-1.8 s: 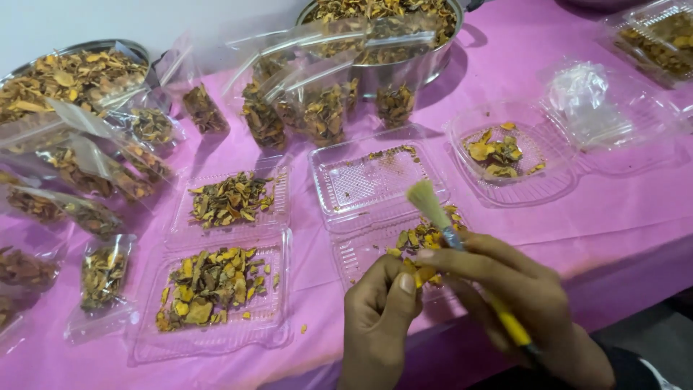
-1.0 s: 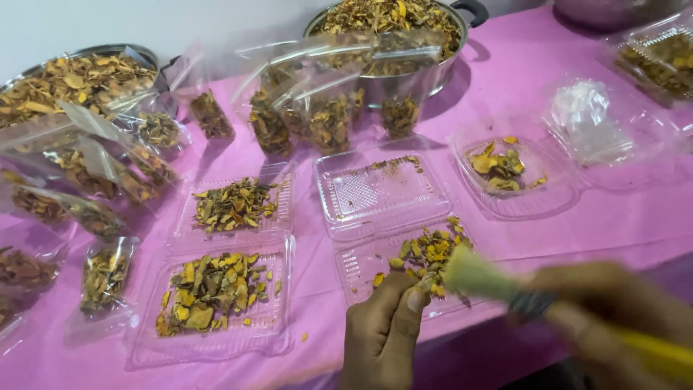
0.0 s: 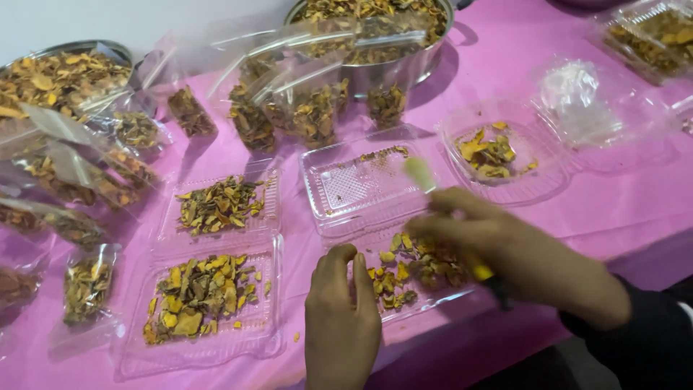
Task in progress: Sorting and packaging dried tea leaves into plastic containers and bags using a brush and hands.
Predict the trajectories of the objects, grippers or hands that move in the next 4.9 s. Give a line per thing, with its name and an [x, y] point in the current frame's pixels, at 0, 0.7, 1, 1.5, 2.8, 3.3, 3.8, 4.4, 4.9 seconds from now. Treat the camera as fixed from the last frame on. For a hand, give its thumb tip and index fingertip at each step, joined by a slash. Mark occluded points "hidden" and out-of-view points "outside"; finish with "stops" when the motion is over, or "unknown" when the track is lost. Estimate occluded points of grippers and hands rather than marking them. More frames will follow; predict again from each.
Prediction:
yellow-handled paintbrush: [460, 236] [418, 230] [419, 235] [414, 238] [509, 297] [474, 297] [523, 321] [480, 291] [535, 207]
dried yellow leaf piece: hidden hidden hidden hidden [401, 295] [423, 300] [391, 273] [417, 282] hidden
left hand: [359, 263]/[359, 253] [380, 268]/[382, 259] [385, 268]/[386, 261] [386, 268]/[387, 257] [385, 306]/[401, 302] [408, 301]/[417, 310] [379, 279]/[386, 299] [406, 291]/[408, 289] [365, 271]/[365, 265]
right hand: [449, 249]/[410, 223] [431, 252]/[380, 233] [418, 261]/[394, 246] [418, 256]/[391, 251] [474, 273]/[458, 263] [425, 302]/[421, 287] [496, 297]/[465, 273] [439, 279]/[436, 273] [510, 250]/[482, 207]

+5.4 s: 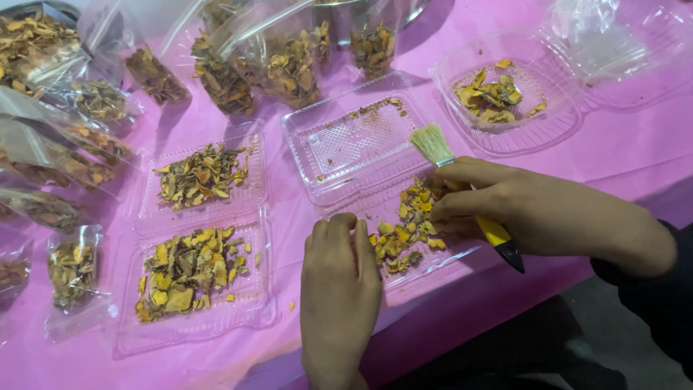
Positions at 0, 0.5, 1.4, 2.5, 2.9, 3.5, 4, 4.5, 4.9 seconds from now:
yellow-handled paintbrush: [471, 202] [448, 216] [523, 303] [519, 282] [495, 314] [498, 239] [559, 51] [516, 77] [499, 99]
dried yellow leaf piece: hidden [401, 237] [382, 261] [392, 240] [381, 238] [432, 234] hidden hidden hidden
left hand: [362, 231]/[363, 228] [393, 250]/[400, 240] [381, 264]/[383, 284] [387, 253]/[389, 269] [379, 247]/[384, 252] [430, 252]/[432, 235] [391, 198]/[384, 187] [395, 175]/[393, 180] [405, 224]/[428, 203]
right hand: [450, 242]/[436, 225] [411, 233]/[403, 232] [523, 283]/[475, 261] [489, 255]/[482, 213] [463, 289]/[449, 261] [443, 228]/[429, 233] [520, 60]/[507, 51] [459, 85]/[442, 90] [452, 98]/[437, 94]

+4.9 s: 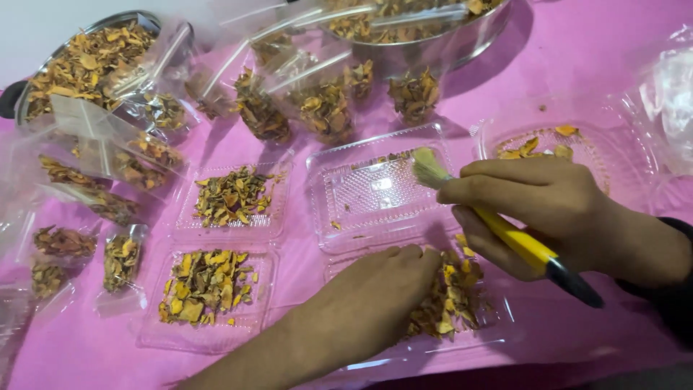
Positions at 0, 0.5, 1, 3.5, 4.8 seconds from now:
yellow-handled paintbrush: [505, 229] [501, 232] [498, 205] [535, 202] hidden
dried orange-yellow leaf piece: hidden hidden [417, 269] [388, 242] [386, 237]
left hand: [399, 303]/[426, 289] [406, 317]/[418, 304] [417, 268]/[400, 280] [390, 239]/[350, 269] [382, 251]/[371, 263]
right hand: [454, 211]/[436, 206] [457, 214]/[438, 205] [461, 201]/[434, 191] [507, 200]/[483, 168] unknown

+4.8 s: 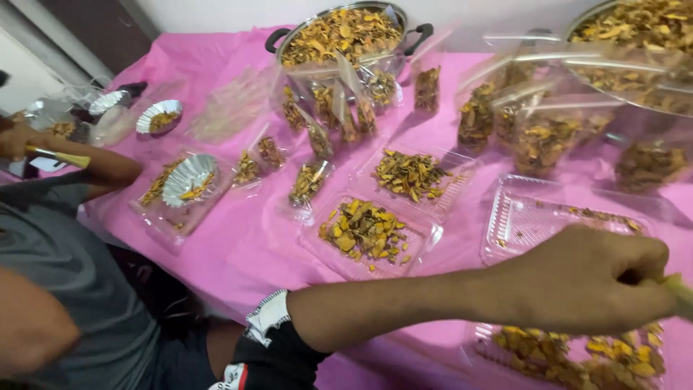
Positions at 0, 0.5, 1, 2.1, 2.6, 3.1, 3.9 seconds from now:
dried orange-yellow leaf piece: [671, 282] [648, 313] hidden hidden hidden hidden hidden
left hand: [669, 291]/[623, 295] [640, 319]/[618, 326] [613, 361]/[589, 339] [619, 320]/[590, 313] [623, 305]/[599, 306] [634, 313]/[614, 319] [579, 350]/[574, 344]

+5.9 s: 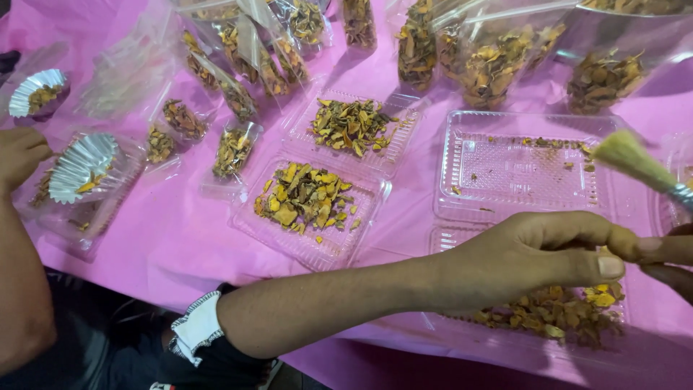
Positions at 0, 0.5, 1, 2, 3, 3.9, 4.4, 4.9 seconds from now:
left hand: [612, 266]/[638, 253] [562, 316]/[546, 284] [531, 291]/[539, 267] [610, 221]/[582, 234] [425, 281]/[423, 235] [514, 325]/[597, 292] [464, 306]/[506, 295] [516, 314]/[525, 296]

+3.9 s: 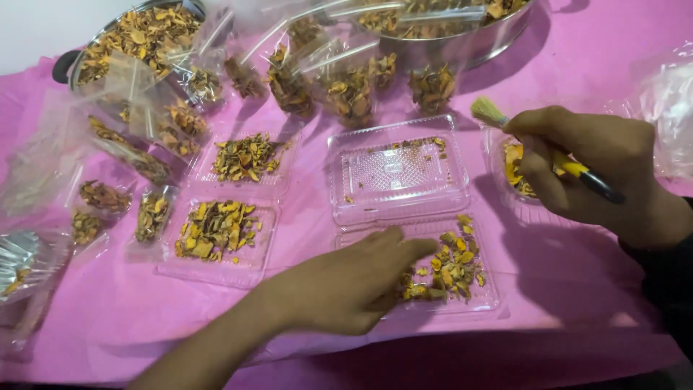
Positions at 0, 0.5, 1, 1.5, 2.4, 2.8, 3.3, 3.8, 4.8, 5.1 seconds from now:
yellow-handled paintbrush: [549, 151] [540, 162] [547, 167] [539, 171] [528, 245] [526, 244] [507, 270] [631, 177] [593, 133] [584, 137]
dried brown leaf piece: hidden hidden hidden hidden [394, 205] [393, 200] [400, 196] [419, 187] hidden hidden
left hand: [388, 294]/[439, 250] [360, 292]/[391, 273] [391, 286]/[396, 269] [358, 280]/[388, 269] [389, 208]/[395, 213] [385, 201]/[390, 205] [388, 205]/[395, 208] [415, 193]/[416, 201] [452, 300]/[441, 279] [448, 281]/[455, 265]
right hand: [531, 139]/[513, 131] [518, 166]/[500, 135] [530, 163]/[502, 143] [526, 173]/[493, 153] [493, 216]/[502, 281] [490, 217]/[457, 241] [459, 250]/[534, 317] [601, 143]/[577, 204] [586, 117]/[570, 97] [574, 128]/[559, 104]

